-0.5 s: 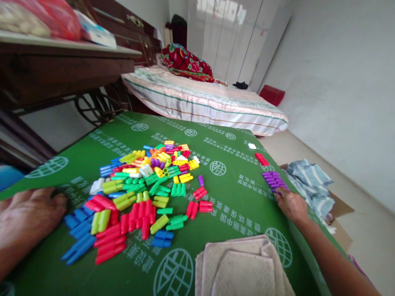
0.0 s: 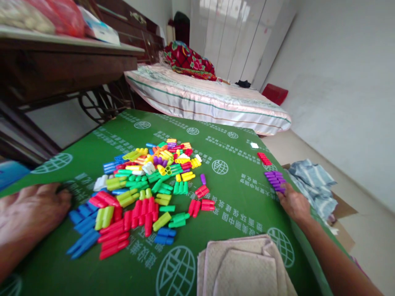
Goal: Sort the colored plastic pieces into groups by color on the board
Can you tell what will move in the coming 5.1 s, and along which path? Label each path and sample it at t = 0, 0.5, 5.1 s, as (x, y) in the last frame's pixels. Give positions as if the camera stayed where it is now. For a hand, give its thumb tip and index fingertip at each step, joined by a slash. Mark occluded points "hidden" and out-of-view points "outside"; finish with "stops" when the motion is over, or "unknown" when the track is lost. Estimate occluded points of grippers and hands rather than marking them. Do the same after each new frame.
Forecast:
right hand: (280, 192)/(283, 186) (271, 189)/(272, 186) (266, 176)/(259, 172)

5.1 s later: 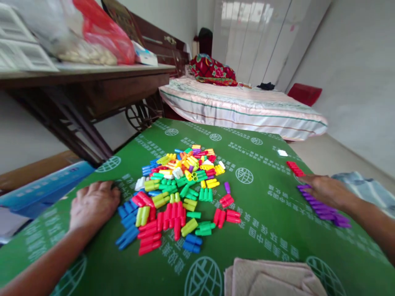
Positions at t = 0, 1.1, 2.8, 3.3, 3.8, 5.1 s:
left hand: (117, 186)/(112, 186) (111, 194)/(111, 191) unknown
right hand: (301, 188)/(291, 181) (197, 160)/(196, 157) (341, 208)/(324, 200) (343, 207)/(323, 195) (309, 194)/(298, 189) (209, 179)/(210, 180)

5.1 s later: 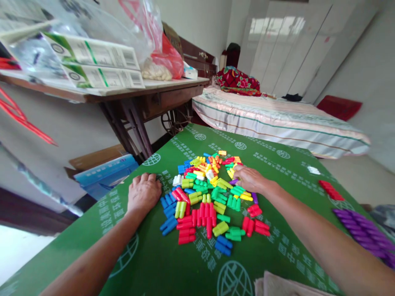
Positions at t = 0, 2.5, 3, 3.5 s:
right hand: (237, 183)/(237, 184) outside/(388, 243) (312, 212)/(307, 214) (249, 185)/(248, 184)

